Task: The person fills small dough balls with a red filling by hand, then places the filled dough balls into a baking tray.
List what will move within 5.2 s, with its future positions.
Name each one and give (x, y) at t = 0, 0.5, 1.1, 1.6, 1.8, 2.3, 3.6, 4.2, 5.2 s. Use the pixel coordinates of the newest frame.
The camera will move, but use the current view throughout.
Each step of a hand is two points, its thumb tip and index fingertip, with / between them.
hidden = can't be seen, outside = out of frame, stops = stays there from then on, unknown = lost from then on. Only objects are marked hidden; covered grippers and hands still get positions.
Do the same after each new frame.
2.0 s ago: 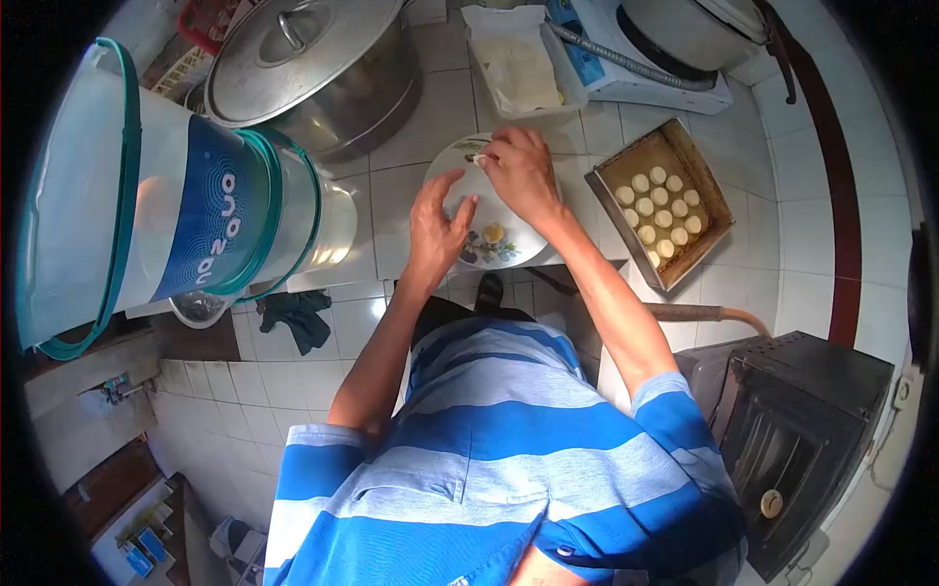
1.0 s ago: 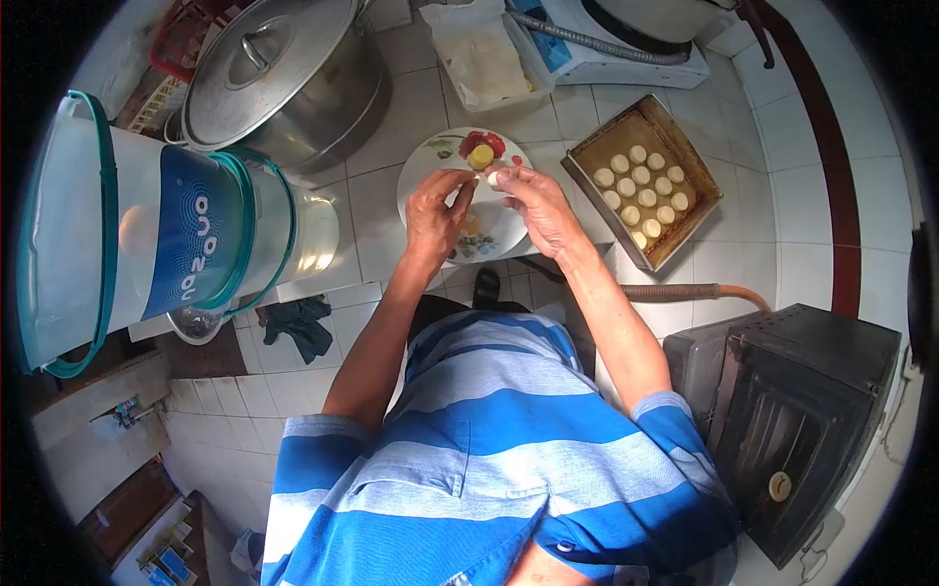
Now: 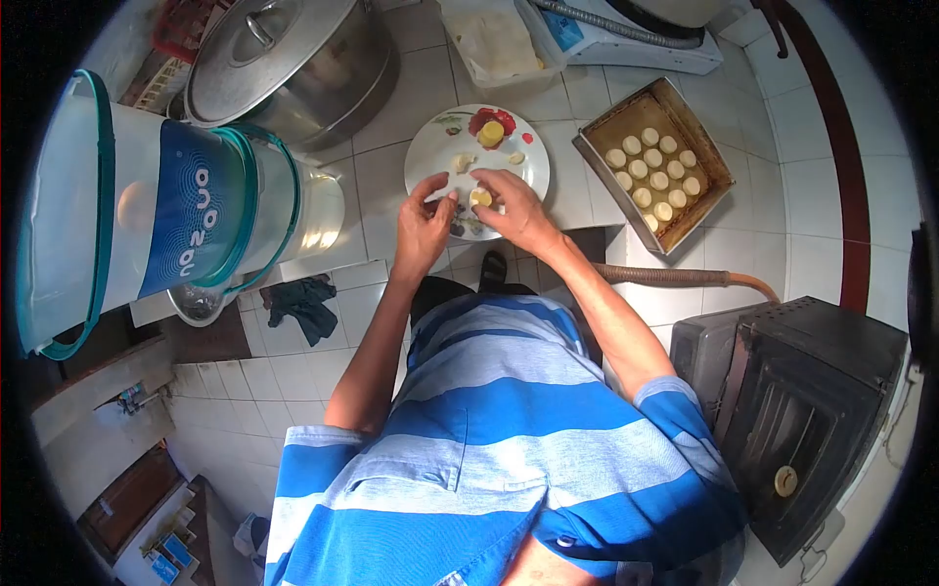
white dough round with yellow filling: (480, 198) (485, 189) (491, 192) (493, 186) (495, 186) (491, 186) (499, 194) (497, 181) (503, 189)
left hand: (455, 194)/(447, 178) (464, 190)/(475, 176) (467, 192)/(487, 182) (476, 186)/(486, 178) (478, 188)/(483, 176) (480, 189)/(484, 179) (483, 193)/(488, 180) (473, 183)/(487, 178) (486, 189)/(494, 176)
right hand: (478, 209)/(475, 174) (504, 194)/(509, 142) (497, 201)/(501, 166) (512, 202)/(509, 179) (522, 204)/(508, 177) (521, 213)/(498, 185) (518, 188)/(516, 175) (519, 219)/(507, 191) (528, 187)/(532, 167)

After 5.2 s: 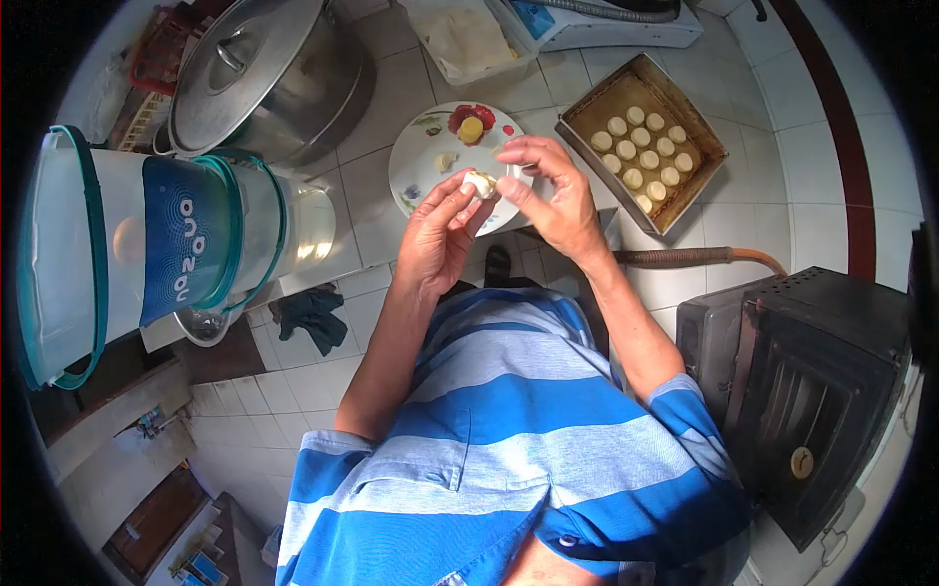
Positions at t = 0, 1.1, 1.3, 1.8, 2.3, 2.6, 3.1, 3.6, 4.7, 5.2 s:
right hand: (501, 180)/(504, 159) (482, 214)/(482, 167) (480, 212)/(479, 164) (483, 190)/(489, 146) (496, 198)/(485, 178) (494, 201)/(488, 182) (490, 193)/(488, 176) (494, 188)/(495, 177) (494, 182)/(496, 170) (502, 169)/(493, 154)

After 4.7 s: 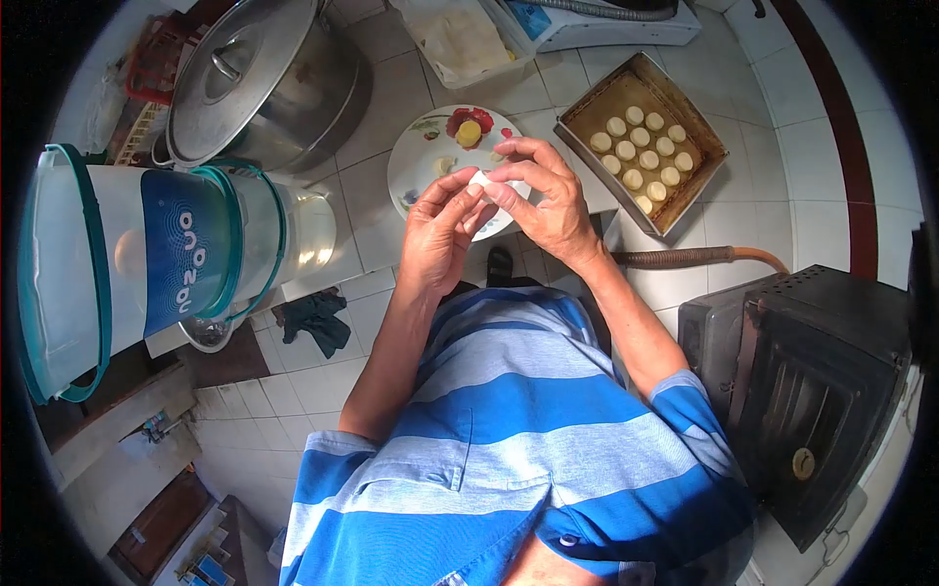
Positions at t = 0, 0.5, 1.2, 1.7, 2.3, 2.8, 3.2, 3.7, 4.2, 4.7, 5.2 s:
white dough round with yellow filling: (481, 182) (491, 178) (490, 187) (487, 194) (491, 204) (492, 201) (496, 196) (499, 195) (494, 201) (494, 186) (495, 192)
left hand: (468, 188)/(471, 171) (471, 180)/(479, 165) (477, 185)/(475, 161) (468, 193)/(482, 176) (471, 203)/(480, 186) (469, 194)/(485, 184) (471, 187)/(491, 182) (477, 185)/(491, 179) (485, 187)/(481, 171) stops
right hand: (492, 188)/(494, 176) (499, 175)/(490, 160) (492, 212)/(490, 158) (490, 214)/(491, 176) (502, 199)/(494, 172) (499, 193)/(490, 165) (509, 186)/(497, 160) (501, 222)/(489, 168) (495, 224)/(485, 161) (502, 192)/(512, 129) (499, 191)/(503, 139)

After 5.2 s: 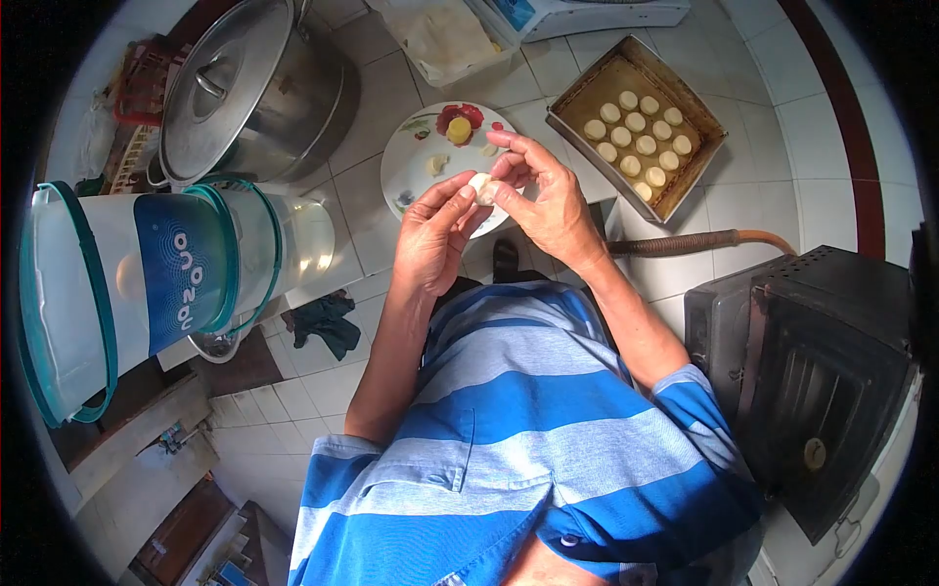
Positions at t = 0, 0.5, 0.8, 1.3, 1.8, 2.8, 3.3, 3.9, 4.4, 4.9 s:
right hand: (488, 188)/(488, 135) (497, 182)/(494, 131) (502, 185)/(496, 129) (497, 202)/(491, 176) (490, 202)/(490, 183) (494, 208)/(496, 162) (487, 213)/(485, 170) (491, 207)/(488, 192) (489, 194)/(498, 180) (494, 206)/(492, 176)

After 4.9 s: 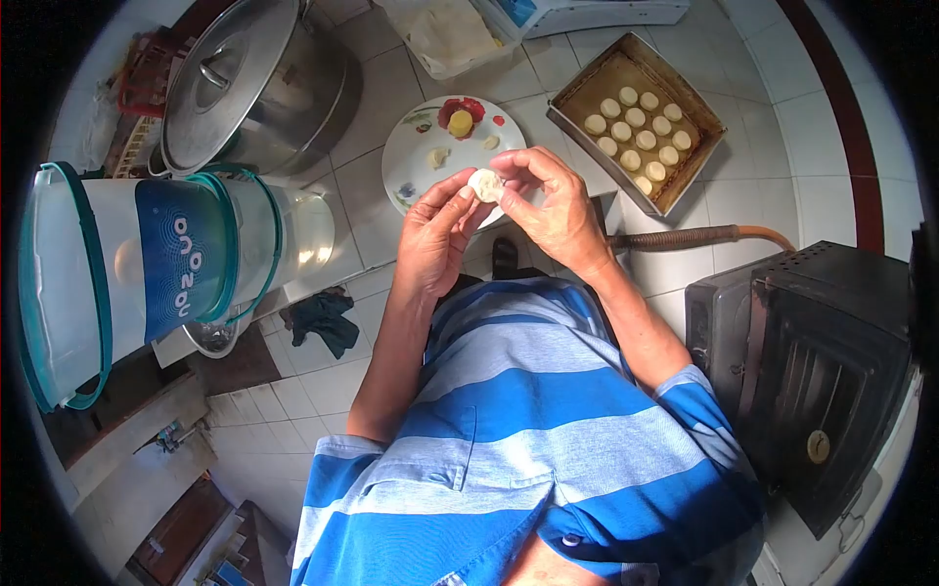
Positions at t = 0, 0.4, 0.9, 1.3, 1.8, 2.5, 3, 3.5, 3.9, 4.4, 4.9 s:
right hand: (496, 194)/(495, 164) (498, 188)/(502, 156) (493, 201)/(491, 179) (495, 209)/(485, 189) (491, 184)/(496, 171) (494, 184)/(495, 171) (494, 180)/(499, 174) (491, 180)/(491, 146) (492, 216)/(483, 166) (491, 219)/(481, 160) (496, 218)/(493, 185)

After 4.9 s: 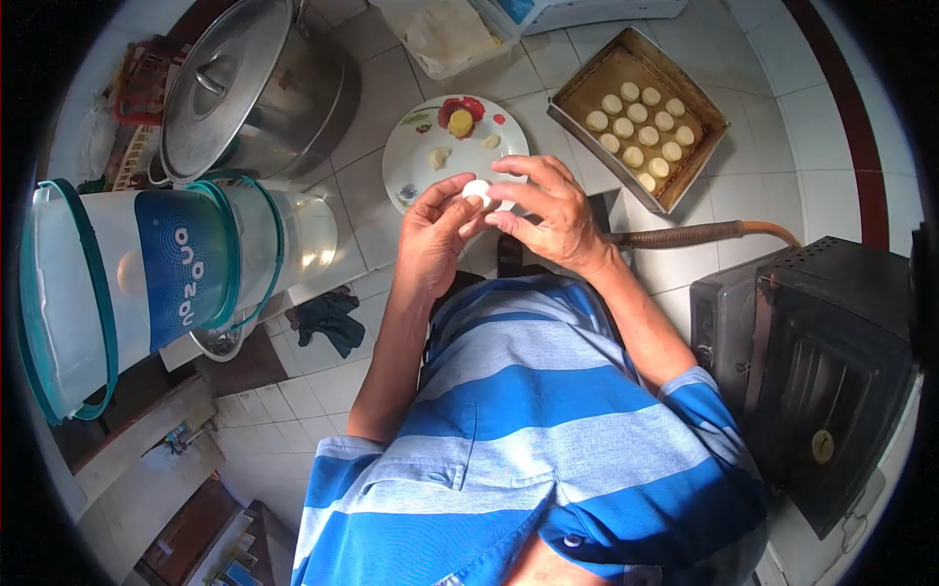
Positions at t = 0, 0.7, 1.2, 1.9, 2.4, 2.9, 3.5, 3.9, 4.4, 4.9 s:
white dough round with yellow filling: (477, 193) (510, 189) (664, 86) (628, 68) stops
smaller scrap of white dough: (491, 141) (491, 141) (491, 141) (491, 141) (485, 136) (460, 174) stops
left hand: (471, 199)/(471, 178) (478, 200)/(477, 178) (455, 203)/(460, 194) (414, 199)/(423, 191) (427, 185)/(419, 177) (426, 159)/(421, 145) (435, 198)/(421, 172) (462, 211)/(451, 175) (456, 215)/(451, 180) (458, 206)/(454, 170)
right hand: (497, 220)/(493, 187) (509, 208)/(509, 170) (651, 93)/(663, 76) (614, 75)/(615, 58) (501, 142)/(481, 138) (470, 178)/(464, 179) (459, 184)/(451, 177) (487, 205)/(466, 181) (483, 202)/(462, 176) (480, 198)/(461, 172)

